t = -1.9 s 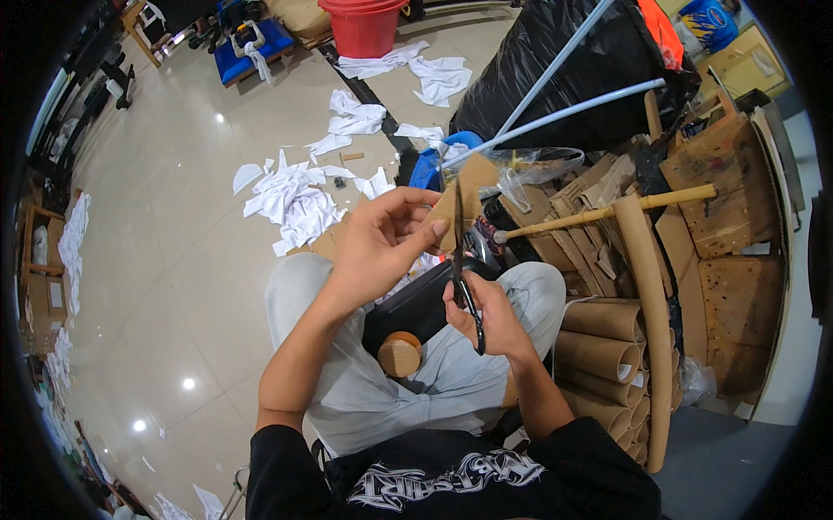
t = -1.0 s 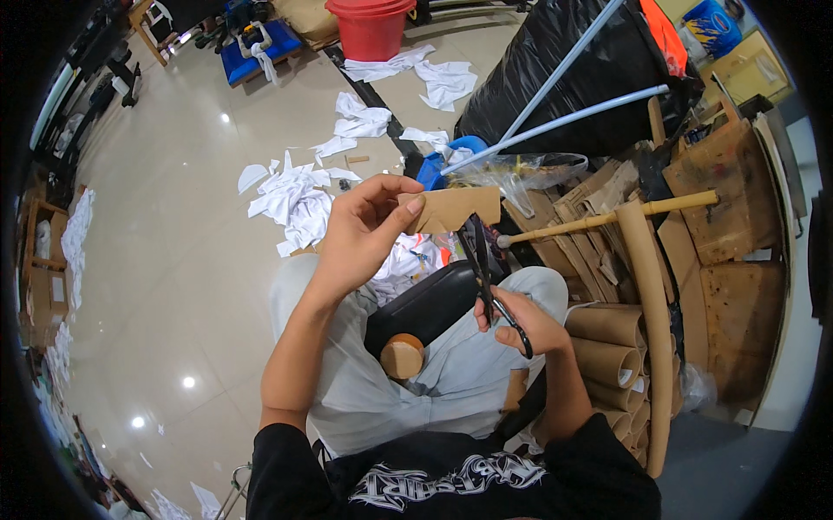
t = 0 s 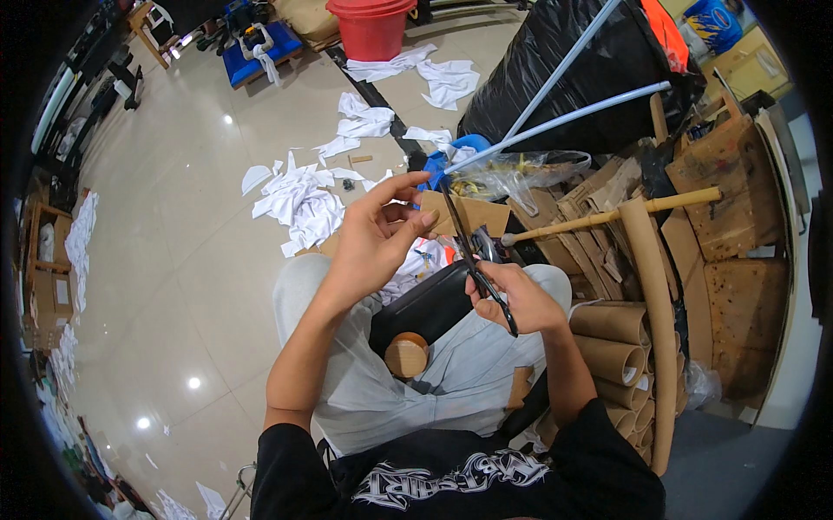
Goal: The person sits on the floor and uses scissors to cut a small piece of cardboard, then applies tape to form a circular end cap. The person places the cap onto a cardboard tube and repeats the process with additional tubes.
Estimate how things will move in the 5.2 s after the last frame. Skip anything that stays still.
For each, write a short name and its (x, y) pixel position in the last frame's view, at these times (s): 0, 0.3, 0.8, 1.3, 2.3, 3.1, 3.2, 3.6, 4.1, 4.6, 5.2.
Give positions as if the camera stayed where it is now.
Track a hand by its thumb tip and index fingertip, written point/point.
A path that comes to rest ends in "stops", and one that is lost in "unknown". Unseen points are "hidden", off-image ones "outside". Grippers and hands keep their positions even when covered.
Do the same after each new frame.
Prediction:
black scissors: (472, 264) (471, 258) (474, 259) (471, 256) (479, 239) (505, 169) (510, 177) (495, 173) (505, 265) (554, 308) (551, 320)
notched cardboard strip: (465, 214) (465, 212) (468, 212) (466, 211) (448, 173) (439, 186) (404, 167) (387, 148) (378, 144) (387, 151) (400, 161)
left hand: (433, 218)/(429, 189) (432, 214)/(425, 190) (433, 212)/(429, 191) (433, 212)/(429, 190) (415, 191)/(414, 167) (413, 194)/(425, 201) (388, 183)/(405, 185) (367, 169)/(389, 167) (372, 163)/(382, 160) (373, 176)/(383, 175) (389, 180)/(397, 184)
right hand: (467, 309)/(475, 293) (467, 307)/(486, 298) (473, 308)/(486, 295) (464, 310)/(484, 294) (463, 284)/(464, 271) (437, 222)/(457, 212) (442, 226)/(460, 217) (457, 202)/(470, 199) (504, 301)/(529, 294) (536, 340)/(558, 336) (536, 363)/(557, 350)

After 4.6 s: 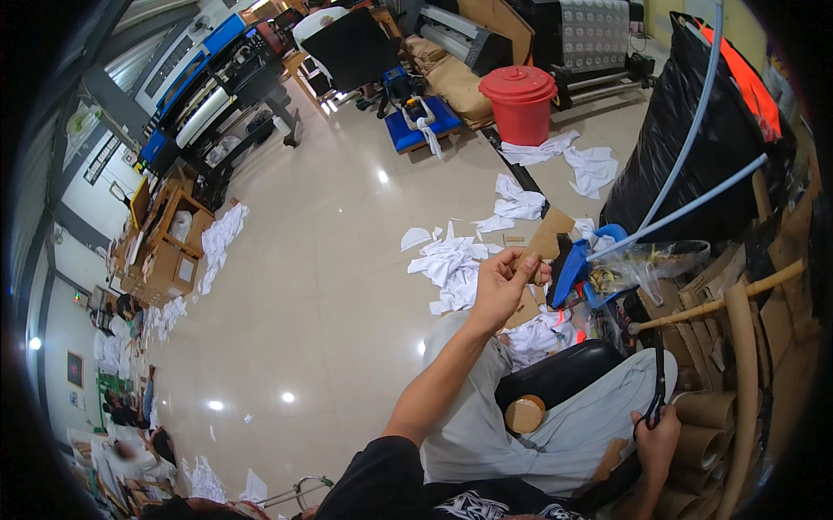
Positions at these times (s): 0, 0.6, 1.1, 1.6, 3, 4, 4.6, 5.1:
notched cardboard strip: (547, 238) (556, 247) (556, 242) (568, 245) (599, 335) (586, 303) (581, 297) (556, 311)
left hand: (535, 256)/(541, 257) (546, 261)/(551, 265) (536, 252)/(542, 245) (582, 327)/(564, 244) (572, 343)/(571, 330) (576, 308)/(573, 307) (568, 301)/(562, 301) (564, 301)/(550, 301)
right hand: (637, 417)/(656, 416) (631, 440)/(652, 430) (650, 418)/(669, 403) (557, 380)/(558, 325) (603, 340)/(602, 328) (615, 300)/(600, 290) (606, 292)/(598, 297) (551, 314)/(559, 297)

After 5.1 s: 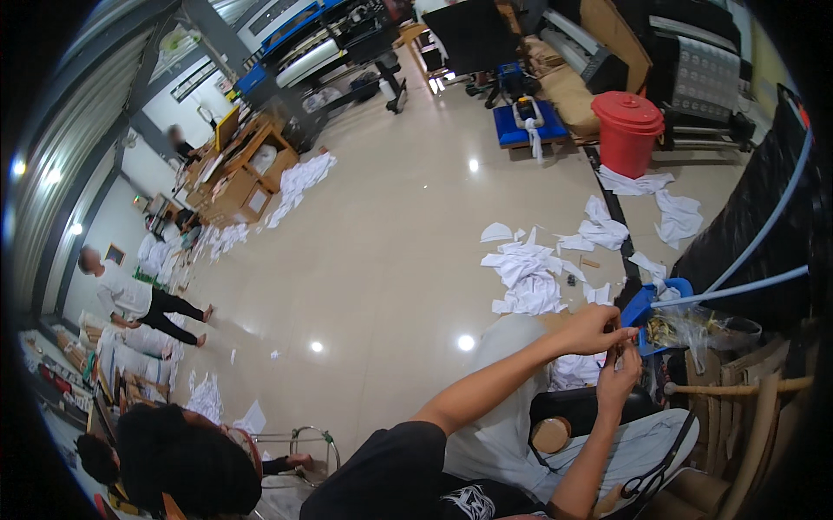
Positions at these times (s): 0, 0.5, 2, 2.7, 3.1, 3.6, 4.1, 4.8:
left hand: (629, 337)/(615, 333) (620, 347)/(623, 338) (617, 338)/(618, 336) (614, 357)/(613, 350) (613, 360)/(608, 357) (622, 350)/(621, 347) (611, 353)/(610, 351) (607, 358)/(602, 361)
right hand: (610, 346)/(622, 332) (609, 351)/(614, 338) (624, 352)/(625, 343) (623, 350)/(624, 345) (623, 351)/(624, 347) (622, 349)/(624, 347) (627, 347)/(632, 342) (638, 353)/(641, 345)

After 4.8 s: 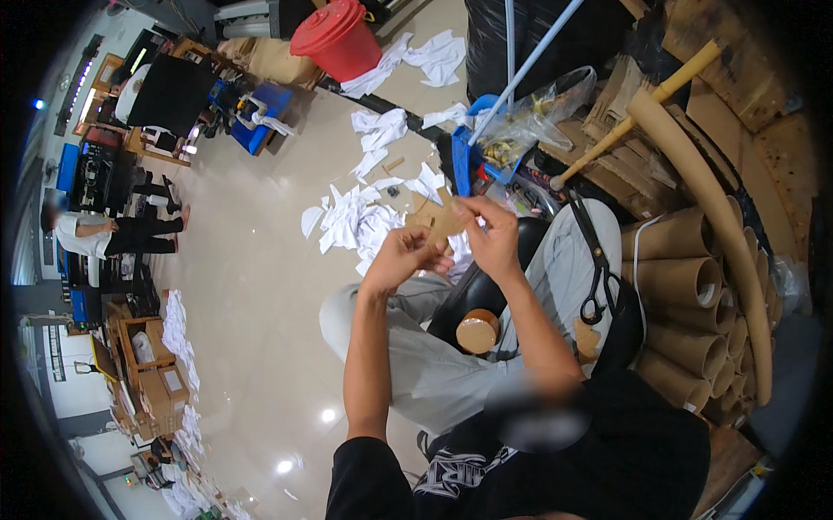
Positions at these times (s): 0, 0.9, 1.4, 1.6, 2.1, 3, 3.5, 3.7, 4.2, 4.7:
notched cardboard strip: (445, 222) (475, 199) (441, 226) (427, 226) (430, 239) (437, 229) (436, 226) (435, 224) (425, 250) (420, 255)
orange-brown tape roll: (478, 331) (483, 320) (413, 234) (401, 228) (409, 231) (415, 233) (407, 232) (407, 235) stops
left hand: (443, 242)/(445, 246) (499, 341)/(471, 297) (433, 235)/(415, 222) (415, 231)/(393, 217) (404, 236)/(399, 224) (423, 244)/(404, 221) (426, 233)/(400, 215) (428, 237)/(401, 217) (413, 251)/(407, 217) (396, 256)/(401, 220)
right hand: (464, 210)/(460, 202) (479, 195)/(492, 179) (446, 228)/(442, 213) (437, 237)/(430, 217) (426, 249)/(432, 222) (434, 244)/(434, 213) (438, 229)/(431, 217) (436, 225)/(429, 218) (433, 229)/(427, 224) (421, 233)/(418, 229)

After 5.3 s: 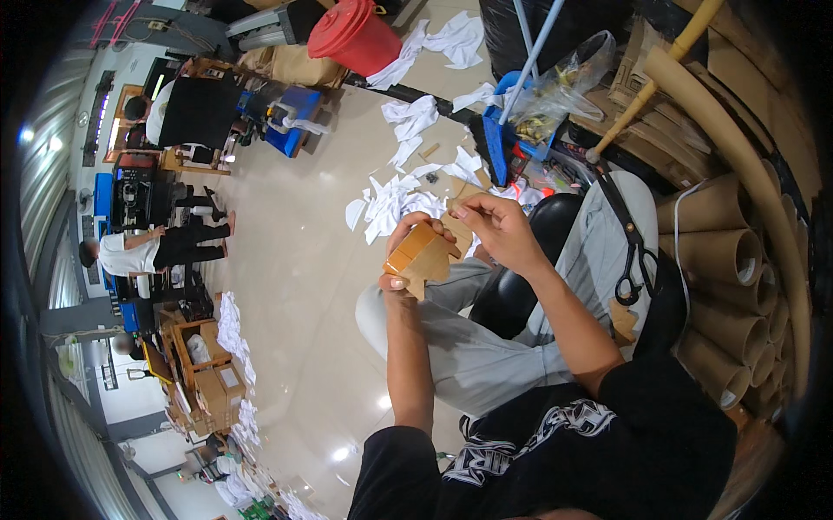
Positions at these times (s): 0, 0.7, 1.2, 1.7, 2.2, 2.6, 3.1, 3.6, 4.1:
notched cardboard strip: (428, 269) (433, 282) (451, 250) (455, 250) (464, 250) (472, 259) (474, 248) (477, 232) (710, 218)
orange-brown tape roll: (413, 251) (413, 264) (430, 233) (439, 234) (450, 241) (467, 245) (468, 227) (470, 200) (738, 204)
small cardboard scrap: (623, 321) (623, 321) (623, 321) (623, 321) (623, 321) (623, 321) (623, 321) (623, 321) (630, 342)
left hand: (396, 283)/(423, 216) (410, 295)/(429, 233) (450, 245)/(432, 214) (450, 230)/(439, 217) (463, 225)/(450, 227) (477, 227)/(469, 238) (460, 191)/(479, 213) (418, 233)/(420, 216) (633, 347)/(625, 302)
right hand: (461, 212)/(455, 213) (463, 211)/(460, 214) (453, 236)/(449, 232) (456, 250)/(450, 243) (463, 243)/(461, 245) (475, 240)/(462, 237) (489, 219)/(469, 222) (482, 205)/(452, 186) (781, 246)/(725, 156)

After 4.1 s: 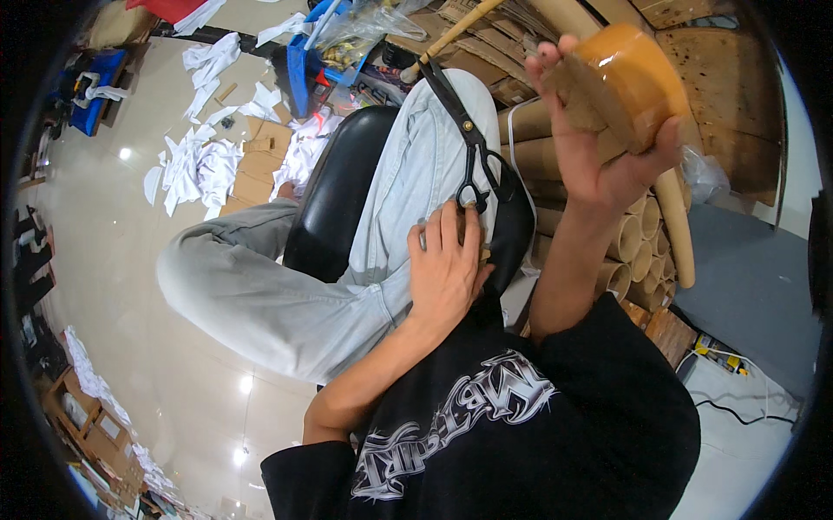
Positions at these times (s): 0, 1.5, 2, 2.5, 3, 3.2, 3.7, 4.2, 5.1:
orange-brown tape roll: (627, 84) (320, 94) (306, 121) (298, 127) (305, 133) (307, 131) (301, 137) (291, 143) (268, 142)
small cardboard scrap: (484, 256) (290, 148) (297, 145) (287, 149) (309, 181) hidden hidden hidden hidden
left hand: (487, 261)/(467, 212) (267, 126)/(277, 108) (280, 131)/(288, 139) (306, 136)/(302, 147) (318, 163)/(280, 122) (324, 168)/(280, 120) (336, 154)/(290, 121) (331, 157)/(296, 131) (273, 135)/(287, 139)
right hand: (687, 131)/(611, 36) (295, 140)/(312, 74) (291, 115)/(292, 122) (302, 95)/(295, 114) (333, 72)/(305, 103) (337, 73)/(306, 103) (333, 76)/(292, 105) (335, 82)/(297, 83) (291, 134)/(286, 131)

